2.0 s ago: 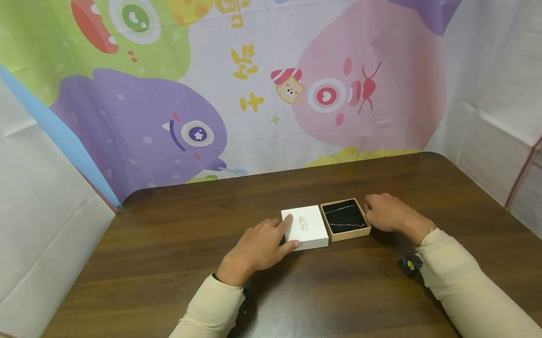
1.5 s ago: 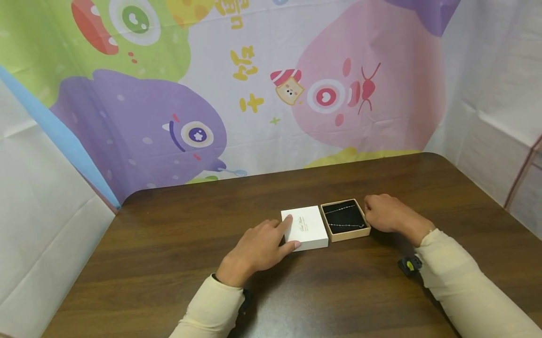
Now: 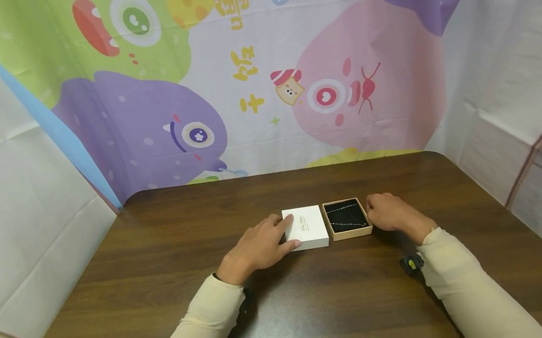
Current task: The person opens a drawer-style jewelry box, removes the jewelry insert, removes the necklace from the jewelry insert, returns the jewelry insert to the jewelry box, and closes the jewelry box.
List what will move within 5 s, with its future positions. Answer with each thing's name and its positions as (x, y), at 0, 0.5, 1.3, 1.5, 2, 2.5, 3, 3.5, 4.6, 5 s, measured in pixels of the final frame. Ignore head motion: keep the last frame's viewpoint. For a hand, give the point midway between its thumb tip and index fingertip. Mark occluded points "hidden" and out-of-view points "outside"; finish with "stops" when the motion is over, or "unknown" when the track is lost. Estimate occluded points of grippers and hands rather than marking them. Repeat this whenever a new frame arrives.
silver chain necklace: (347, 222) (347, 222) (339, 218) (339, 218) (339, 218) (339, 218) (339, 218) (339, 218) (335, 210) (335, 212)
right hand: (362, 210) (362, 210) (359, 204) (357, 202) (349, 212) (343, 220) (340, 225) stops

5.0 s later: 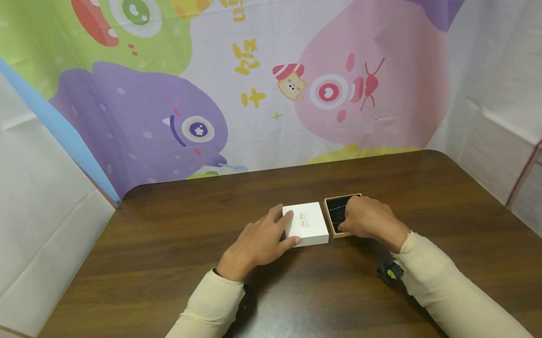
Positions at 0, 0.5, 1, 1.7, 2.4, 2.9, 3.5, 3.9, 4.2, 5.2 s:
black foam jewelry insert: (339, 211) (339, 210) (340, 208) (343, 208) (343, 197) (337, 194) (333, 187) (328, 183) (325, 183) (315, 183)
silver chain necklace: (339, 208) (338, 208) (338, 206) (341, 205) (337, 191) (331, 189) (325, 185) (319, 185) (316, 187) (306, 189)
right hand: (340, 226) (344, 225) (345, 223) (347, 220) (345, 213) (340, 208) (339, 203) (336, 199) (334, 199) (324, 199)

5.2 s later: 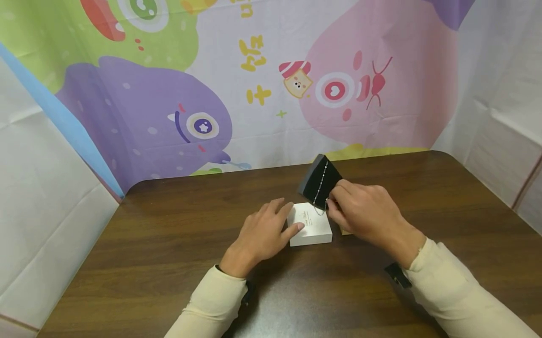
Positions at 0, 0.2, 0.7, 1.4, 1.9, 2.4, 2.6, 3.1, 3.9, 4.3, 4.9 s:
black foam jewelry insert: (320, 182) (314, 187) (301, 200) (292, 214) (291, 219) (293, 220) (288, 229) (287, 240) (289, 255) stops
silver chain necklace: (320, 188) (314, 193) (302, 205) (292, 220) (290, 226) (294, 228) (290, 235) (288, 245) (289, 256) stops
left hand: (294, 212) (295, 210) (293, 217) (284, 221) (280, 221) (288, 223) (285, 225) (292, 212) (291, 209) (289, 206) (288, 204)
right hand: (329, 198) (326, 202) (315, 212) (307, 225) (308, 231) (311, 230) (309, 235) (307, 248) (309, 261) stops

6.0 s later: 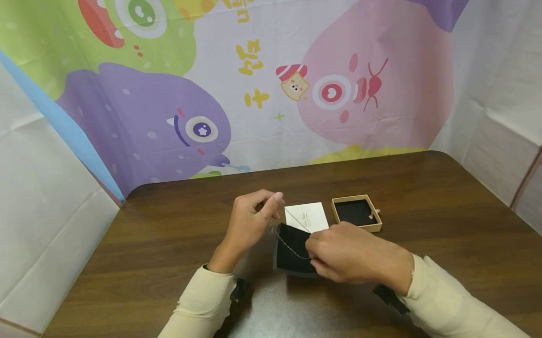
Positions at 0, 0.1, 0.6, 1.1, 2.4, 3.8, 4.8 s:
black foam jewelry insert: (295, 251) (295, 251) (297, 247) (299, 243) (291, 253) (289, 230) (291, 222)
silver chain necklace: (284, 241) (284, 241) (281, 236) (280, 207) (270, 210) (244, 212) (245, 220)
left hand: (280, 199) (279, 199) (276, 194) (269, 189) (248, 181) stops
right hand: (313, 258) (313, 256) (314, 254) (316, 250) (310, 252) (306, 239) (307, 233)

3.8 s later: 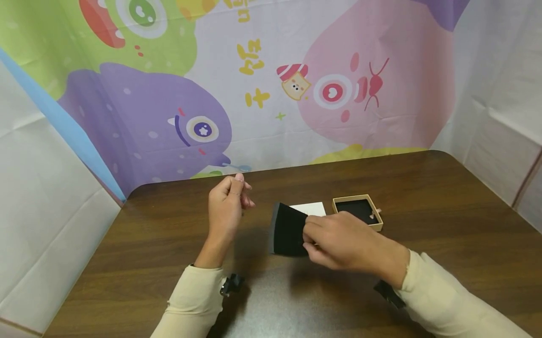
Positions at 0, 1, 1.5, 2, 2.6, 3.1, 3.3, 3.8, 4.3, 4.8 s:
silver chain necklace: (245, 212) (246, 220) hidden hidden (256, 232) stops
left hand: (244, 182) (246, 183) (247, 187) (245, 191) (245, 195) (246, 196) (246, 197) (248, 200) (248, 202) (249, 205)

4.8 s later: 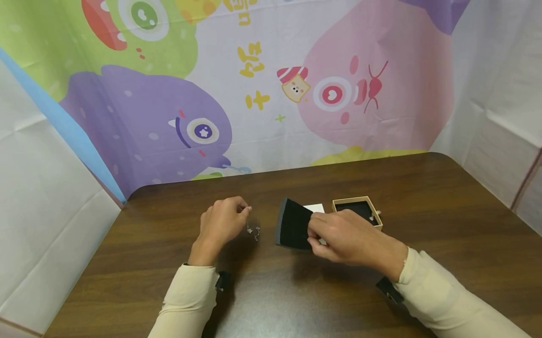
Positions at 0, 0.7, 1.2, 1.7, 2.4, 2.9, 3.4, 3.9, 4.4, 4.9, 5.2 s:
black foam jewelry insert: (295, 224) (295, 225) (295, 225) (295, 224) (295, 225) (297, 223) (300, 218) (304, 212) (307, 207) (310, 204) (313, 202)
left hand: (249, 207) (249, 210) (249, 213) (248, 213) (251, 210) (254, 209) (256, 211) (258, 212) stops
right hand: (310, 235) (309, 236) (309, 236) (310, 235) (309, 236) (311, 233) (313, 229) (316, 224) (319, 221) (322, 219) (323, 218)

